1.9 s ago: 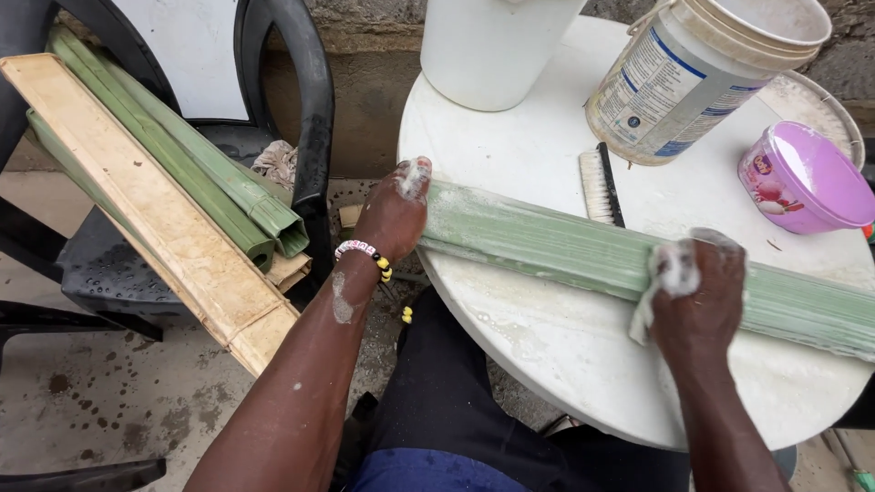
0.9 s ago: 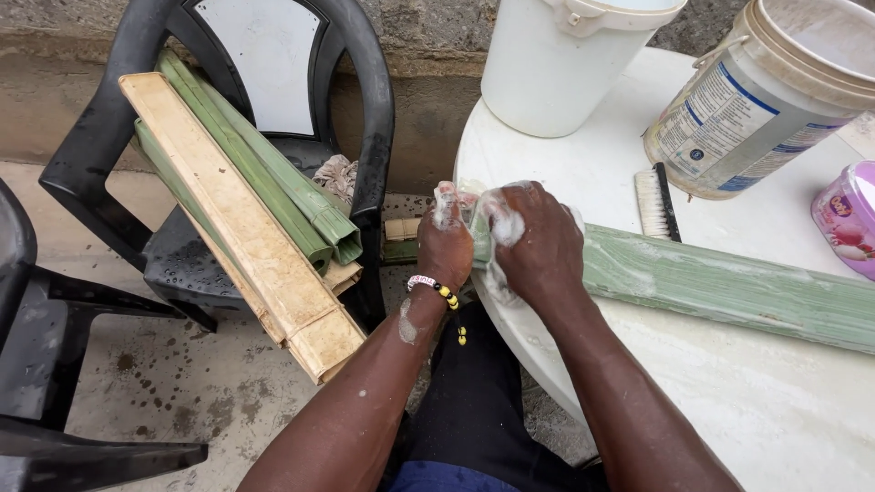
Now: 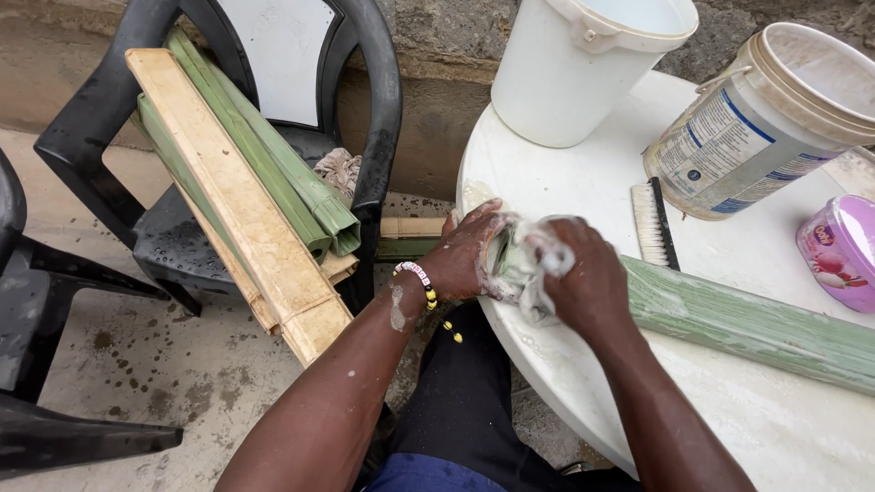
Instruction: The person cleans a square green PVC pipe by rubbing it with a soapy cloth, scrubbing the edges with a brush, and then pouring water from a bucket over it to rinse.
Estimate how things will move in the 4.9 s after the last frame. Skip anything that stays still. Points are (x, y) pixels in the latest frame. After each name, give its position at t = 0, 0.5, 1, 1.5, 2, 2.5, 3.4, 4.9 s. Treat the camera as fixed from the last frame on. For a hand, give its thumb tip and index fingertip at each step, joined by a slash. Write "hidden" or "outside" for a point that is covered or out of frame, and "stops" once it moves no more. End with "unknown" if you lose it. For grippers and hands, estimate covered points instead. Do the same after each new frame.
square green PVC pipe: (704, 312) (717, 318) (767, 339) (775, 369) (778, 367) (774, 373) (784, 380) (773, 389)
soapy cloth: (526, 267) (583, 262) (573, 263) (526, 233) (550, 228) (552, 234) (539, 230) (524, 260)
left hand: (521, 295)/(520, 221) (525, 283)/(528, 220) (564, 281)/(569, 237) (518, 222)/(503, 220) (553, 217)/(538, 205) (565, 200)/(550, 202) (555, 213)/(535, 208) (529, 244)/(526, 213)
right hand: (542, 259)/(552, 233) (595, 192)/(595, 189) (609, 254)/(610, 205) (596, 332)/(647, 275) (596, 306)/(652, 269) (595, 310)/(651, 270) (585, 339)/(642, 289) (601, 356)/(657, 291)

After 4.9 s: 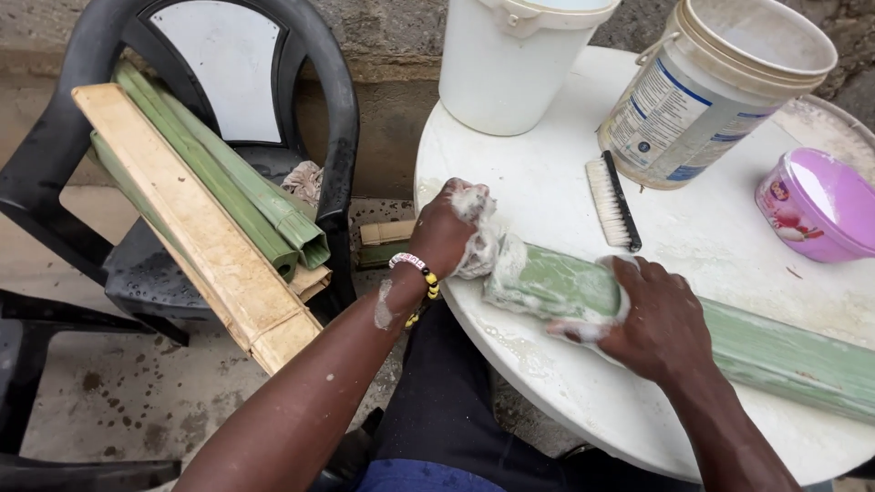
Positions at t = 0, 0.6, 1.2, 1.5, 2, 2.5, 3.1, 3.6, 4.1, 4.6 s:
square green PVC pipe: (722, 342) (776, 337) (766, 336) (769, 333) (735, 340) (743, 340) (763, 345) (719, 333) (731, 344) (717, 339)
soapy cloth: (481, 243) (552, 275) (528, 278) (532, 270) (596, 297) (536, 271) (743, 341) (804, 369) (599, 299) outside
left hand: (484, 227)/(479, 197) (547, 244)/(557, 221) (542, 249)/(526, 218) (575, 242)/(556, 246) (614, 247)/(610, 197) (536, 320)/(547, 204) (533, 324)/(551, 247) (456, 293)/(488, 221) (550, 326)/(560, 252) (579, 320)/(573, 263)
right hand: (561, 330)/(613, 260) (610, 345)/(659, 261) (577, 334)/(629, 260) (584, 357)/(620, 278) (567, 320)/(596, 244) (541, 287)/(560, 261) (753, 312)/(759, 300) (818, 346)/(818, 337) (630, 273)/(629, 280) outside

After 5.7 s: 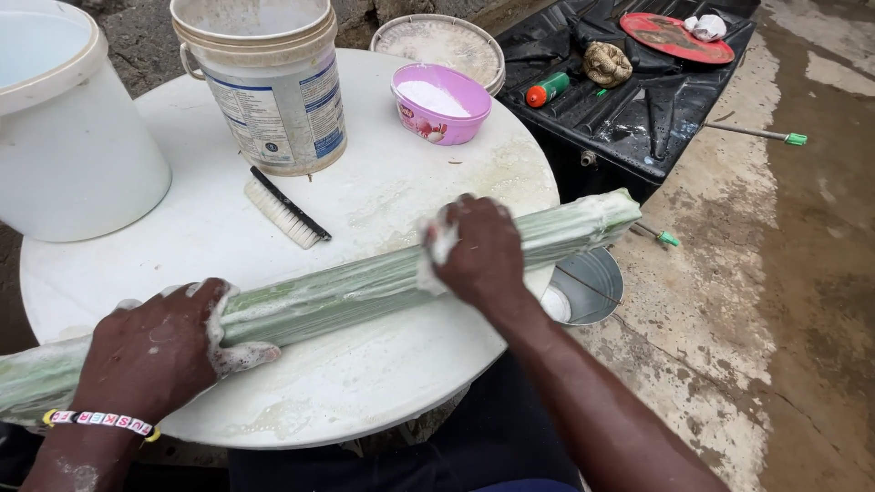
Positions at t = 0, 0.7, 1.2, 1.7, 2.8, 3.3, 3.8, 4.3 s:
square green PVC pipe: (335, 297) (358, 283) (345, 282) (314, 293) (365, 289) (374, 277) (373, 267) (415, 253)
soapy cloth: (435, 251) (587, 194) (579, 203) (353, 285) (491, 250) (472, 246) (424, 246) (191, 349)
left hand: (277, 353)/(222, 304) (280, 346)/(228, 313) (257, 337)/(227, 294) (250, 333)/(235, 282) (209, 367)/(170, 298) (161, 379)/(125, 308) (215, 367)/(174, 301) (205, 358)/(184, 301)
right hand: (432, 216)/(448, 222) (600, 193)/(598, 191) (573, 190)/(590, 183) (347, 266)/(367, 258) (481, 233)/(502, 230) (471, 227)/(493, 232) (414, 238)/(429, 227) (214, 347)/(207, 318)

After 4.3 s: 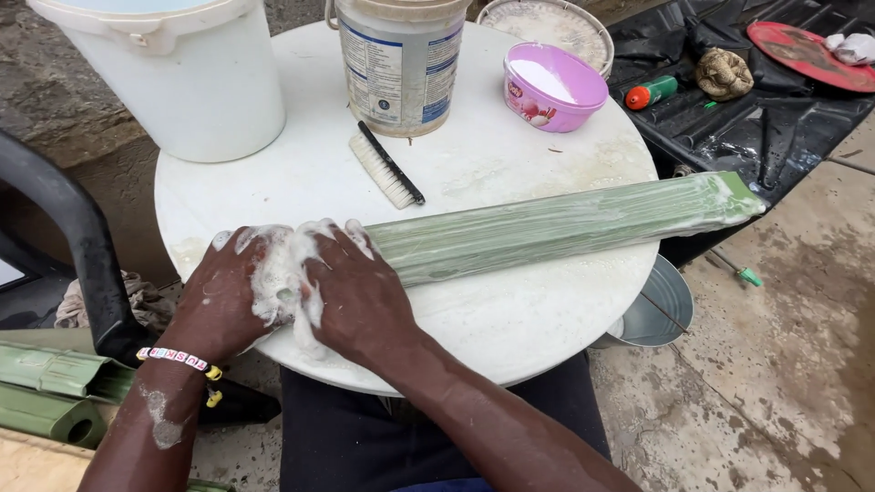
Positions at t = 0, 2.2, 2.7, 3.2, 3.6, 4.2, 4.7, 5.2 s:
square green PVC pipe: (513, 235) hidden hidden (398, 220) (372, 231) (348, 242) (330, 227) (375, 215)
soapy cloth: (298, 280) (673, 195) (680, 186) (607, 191) (470, 168) (522, 158) stops
black scrub brush with white bristles: (387, 165) (387, 165) (387, 165) (387, 165) (387, 165) (380, 164) (685, 156) (667, 168)
right hand: (319, 283)/(315, 255) (653, 189)/(674, 177) (665, 171)/(669, 187) (603, 174)/(606, 188) (475, 159)/(478, 162) (401, 181)/(424, 157) (680, 200)/(691, 180) (655, 219)/(653, 219)

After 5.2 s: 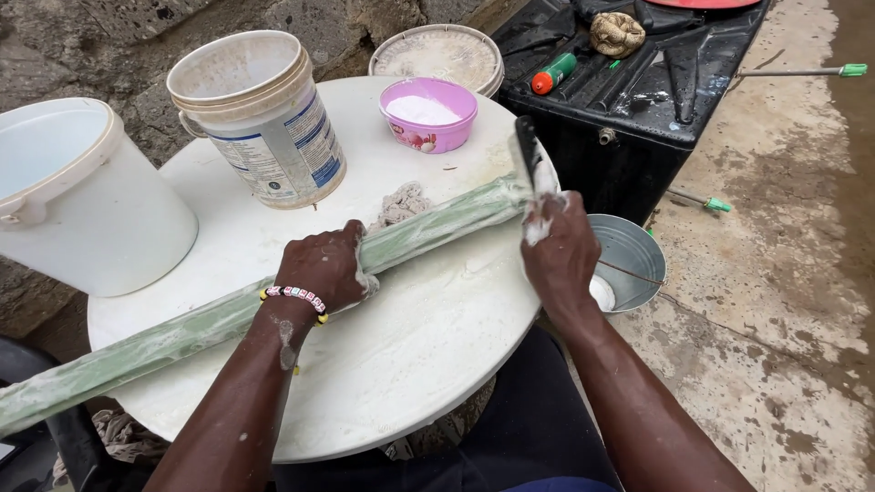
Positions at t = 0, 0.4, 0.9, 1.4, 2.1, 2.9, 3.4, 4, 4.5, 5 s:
square green PVC pipe: (280, 301) (285, 287) (291, 282) (279, 286) (281, 284) (283, 277) (284, 278) (264, 290) (270, 290) (275, 290)
black scrub brush with white bristles: (529, 164) (500, 186) (515, 170) (500, 141) (543, 185) (481, 194) (473, 188) (517, 165) (510, 173) (505, 168)
left hand: (361, 281)/(358, 237) (357, 269)/(359, 238) (359, 266)/(363, 232) (357, 269)/(358, 226) (356, 274)/(357, 231) (367, 266)/(353, 229) (369, 264)/(355, 228) (373, 265)/(359, 230) stops
right hand: (535, 213)/(537, 212) (521, 237)/(518, 225) (531, 217)/(530, 199) (515, 183)/(514, 164) (548, 238)/(548, 220) (501, 243)/(500, 234) (499, 234)/(495, 222) (532, 212)/(531, 195) (524, 216)/(524, 204) (519, 219)/(518, 196)

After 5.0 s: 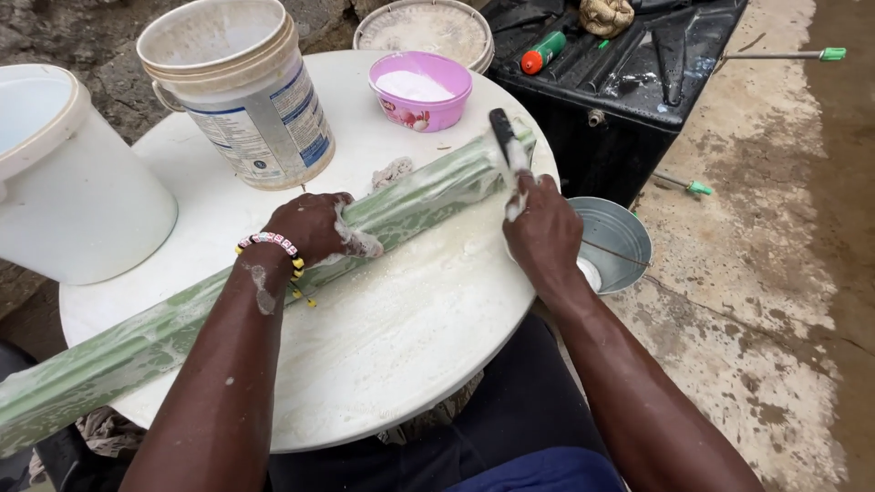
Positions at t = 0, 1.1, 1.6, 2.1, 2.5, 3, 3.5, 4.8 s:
square green PVC pipe: (267, 273) (264, 281) (257, 299) (256, 300) (270, 287) (281, 282) (269, 288) (302, 312)
black scrub brush with white bristles: (507, 145) (463, 168) (428, 196) (518, 144) (529, 130) (492, 127) (475, 112) (496, 180)
left hand: (373, 252)/(354, 217) (367, 250)/(351, 218) (367, 270)/(355, 203) (353, 270)/(351, 213) (365, 267)/(349, 203) (364, 275)/(348, 203) (385, 274)/(359, 201) (406, 291)/(382, 212)
right hand: (521, 197)/(520, 174) (489, 219)/(487, 196) (477, 254)/(454, 230) (524, 212)/(525, 178) (539, 178)/(540, 155) (511, 169)/(510, 154) (489, 151)/(492, 142) (517, 221)/(517, 212)

